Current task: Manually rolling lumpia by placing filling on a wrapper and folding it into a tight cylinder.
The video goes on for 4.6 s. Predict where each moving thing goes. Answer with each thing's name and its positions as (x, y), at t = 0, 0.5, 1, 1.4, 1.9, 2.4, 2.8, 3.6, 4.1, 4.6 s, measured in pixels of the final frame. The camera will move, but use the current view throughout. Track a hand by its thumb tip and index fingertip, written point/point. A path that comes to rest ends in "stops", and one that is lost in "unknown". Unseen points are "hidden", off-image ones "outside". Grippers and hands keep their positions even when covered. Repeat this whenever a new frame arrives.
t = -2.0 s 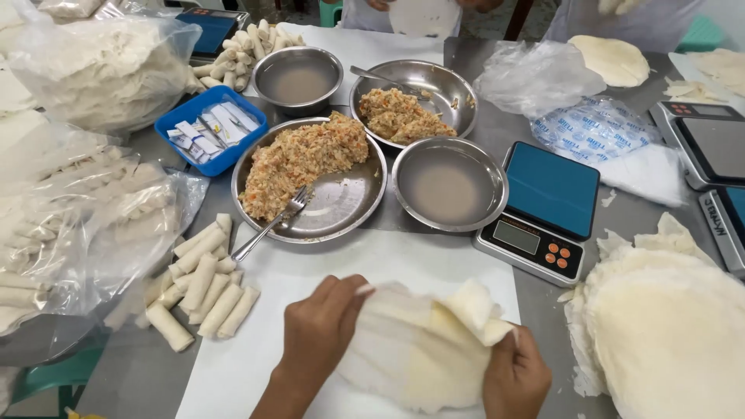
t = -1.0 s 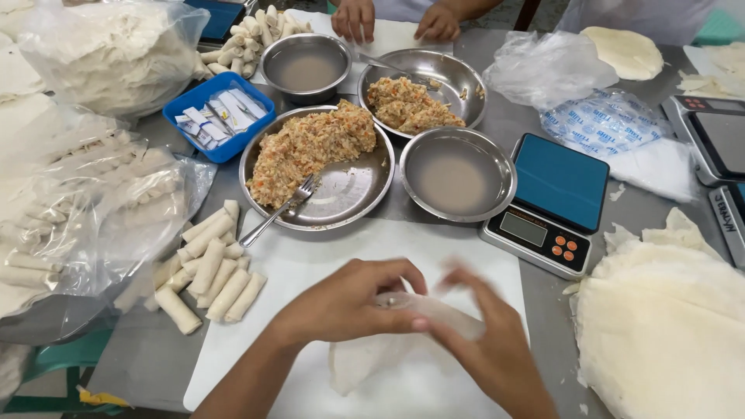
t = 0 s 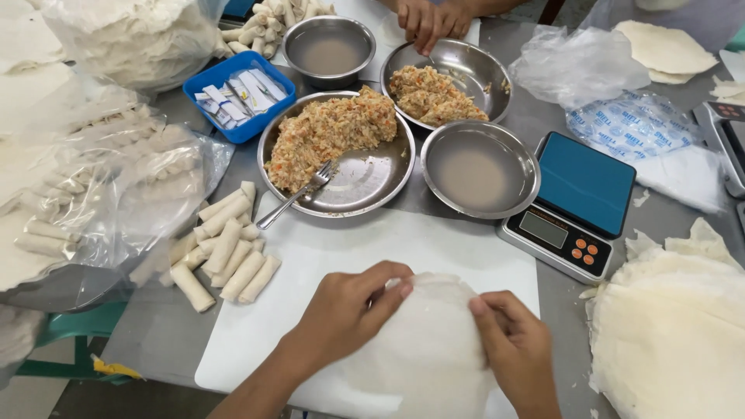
metal fork: (297, 196) (297, 196) (297, 196) (297, 196) (297, 196) (297, 196) (297, 196) (267, 131) (296, 163) (353, 269)
thin lumpia wrapper: (425, 338) (408, 317) (421, 311) stops
left hand: (404, 289)/(407, 282) (422, 295)/(427, 262) (476, 240)/(456, 203) (457, 264)/(443, 225) (435, 307)/(448, 266) (446, 314)/(449, 269) (432, 312)/(430, 268) (264, 143)/(267, 149) (288, 166)/(286, 181) (324, 259)/(349, 259)
right hand: (473, 303)/(471, 317) (417, 305)/(423, 274) (401, 316)/(416, 272) (436, 318)/(442, 291) (432, 333)/(460, 302) (433, 339)/(461, 303) (433, 337)/(457, 304) (364, 341)/(374, 306) (431, 363)/(441, 345) (423, 367)/(428, 357)

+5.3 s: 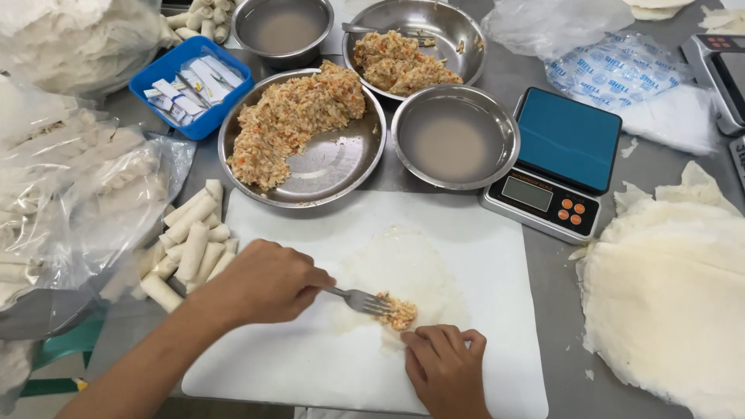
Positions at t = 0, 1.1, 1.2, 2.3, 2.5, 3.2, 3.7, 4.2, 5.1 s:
metal fork: (347, 296) (262, 187) stops
thin lumpia wrapper: (398, 285) (394, 289) (395, 284) (403, 273) (396, 275) (397, 281) (396, 275) (400, 267) (395, 296)
left hand: (314, 284)/(331, 287) (386, 307)/(380, 301) (388, 301)/(387, 291) (400, 293)/(390, 289) (387, 299)/(386, 273) (397, 269)/(424, 250) (385, 259)/(402, 235) (384, 289)/(390, 278) (387, 315)/(390, 298)
right hand: (411, 343)/(403, 337) (397, 313)/(400, 306) (404, 308)/(400, 295) (416, 314)/(397, 292) (395, 310)/(399, 274) (401, 304)/(389, 286) (403, 305)/(390, 284) (415, 298)/(406, 283) (403, 316)/(404, 298)

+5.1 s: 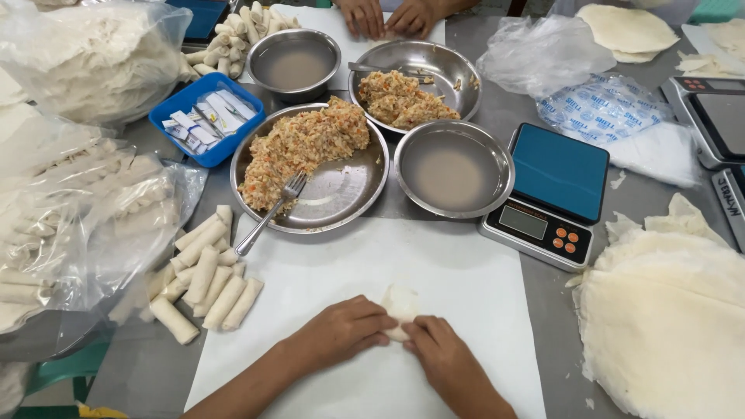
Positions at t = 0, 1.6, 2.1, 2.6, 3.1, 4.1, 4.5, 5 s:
thin lumpia wrapper: (399, 317) (179, 250) (165, 269) stops
small bunch of lumpia wrappers: (669, 326) hidden (458, 333) (386, 325) (360, 310) (377, 340) (388, 345) (424, 341)
left hand: (391, 336)/(394, 319) (199, 252)/(167, 250) (424, 342)/(394, 276) (350, 295)/(327, 270) (401, 369)/(395, 328) (385, 332)/(383, 320) (400, 315)/(381, 319) (376, 295)/(352, 282)

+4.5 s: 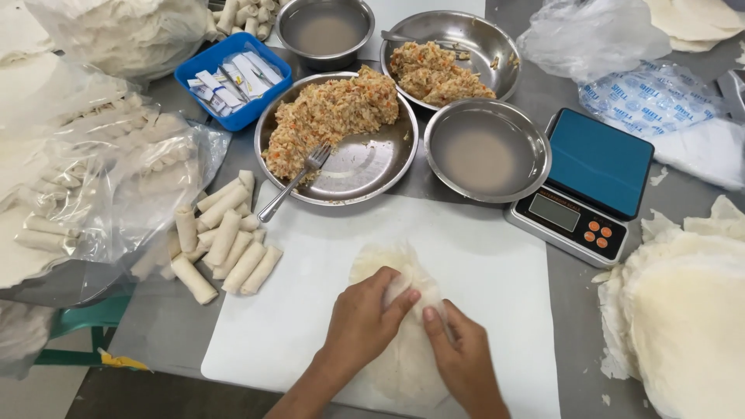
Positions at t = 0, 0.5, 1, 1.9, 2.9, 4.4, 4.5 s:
small bunch of lumpia wrappers: (407, 324) (444, 323) (481, 330) (477, 327) (692, 323) stops
thin lumpia wrapper: hidden (382, 290) (377, 314) (424, 345) (399, 288) (408, 296) (408, 296)
left hand: (418, 295)/(398, 298) (396, 273)/(373, 258) (367, 264)/(347, 257) (418, 304)/(421, 305) (409, 260)/(412, 255) (456, 206)/(445, 179) (479, 193)/(449, 172)
right hand: (428, 312)/(438, 337) (506, 305)/(492, 312) (523, 306)/(523, 300) (520, 352)/(507, 344) outside/(744, 337) (389, 291)/(396, 271) (370, 273)/(379, 242)

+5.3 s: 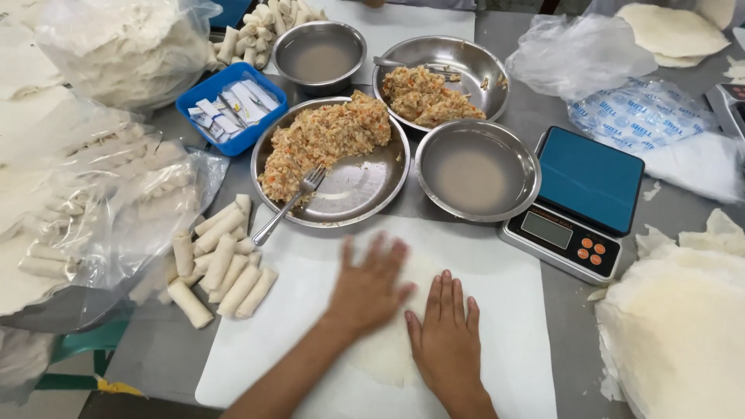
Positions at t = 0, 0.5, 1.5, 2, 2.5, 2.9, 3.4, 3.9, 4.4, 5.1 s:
metal fork: (291, 204) (300, 189) (328, 256) (360, 322) (340, 307) (333, 191) (321, 200) stops
thin lumpia wrapper: (402, 317) (402, 317) (402, 317) (402, 317) (399, 303) (391, 290) (400, 304) (394, 295) (412, 289) (421, 297)
left hand: (413, 286)/(406, 246) (287, 209)/(287, 207) (303, 253)/(326, 254) (327, 311)/(349, 315) (311, 292)/(330, 296) (320, 219)/(335, 198) (382, 332)/(384, 315) (351, 307)/(361, 284) (393, 311)/(398, 293) (395, 308)/(402, 298)
right hand: (409, 314)/(438, 280) (375, 378)/(381, 357) (409, 381)/(400, 360) (398, 380)/(396, 362) (404, 356)/(397, 354) (410, 288)/(415, 260) (396, 335)/(400, 331) (411, 335)/(400, 296) (419, 317)/(420, 294) (448, 331)/(445, 321)

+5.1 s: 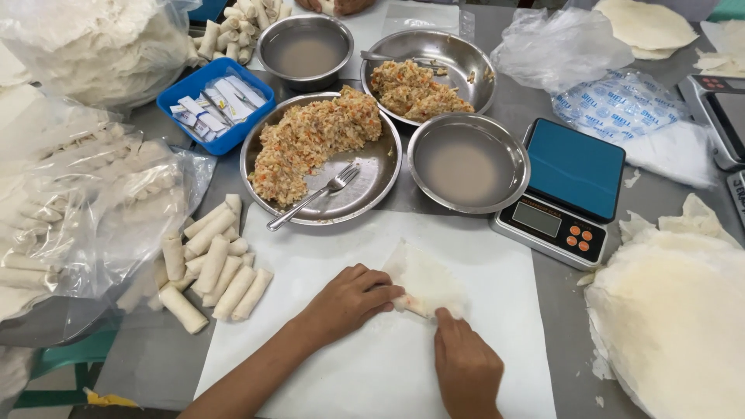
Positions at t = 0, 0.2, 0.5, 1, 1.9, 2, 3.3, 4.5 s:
thin lumpia wrapper: (419, 289) (405, 282) (399, 284) (399, 278) (401, 286) (399, 290) (407, 298) (405, 289)
left hand: (392, 302)/(400, 291) (392, 304)/(392, 297) (381, 307)/(378, 287) (383, 279)/(404, 251) (375, 303)/(389, 291) (378, 304)/(386, 289) (401, 312)/(405, 296) (403, 303)/(399, 270)
right hand: (445, 322)/(442, 311) (409, 321)/(400, 312) (384, 321)/(405, 279) (390, 303)/(387, 283) (418, 324)/(408, 296) (415, 312)/(409, 297) (414, 315)/(418, 298) (410, 304)/(416, 279)

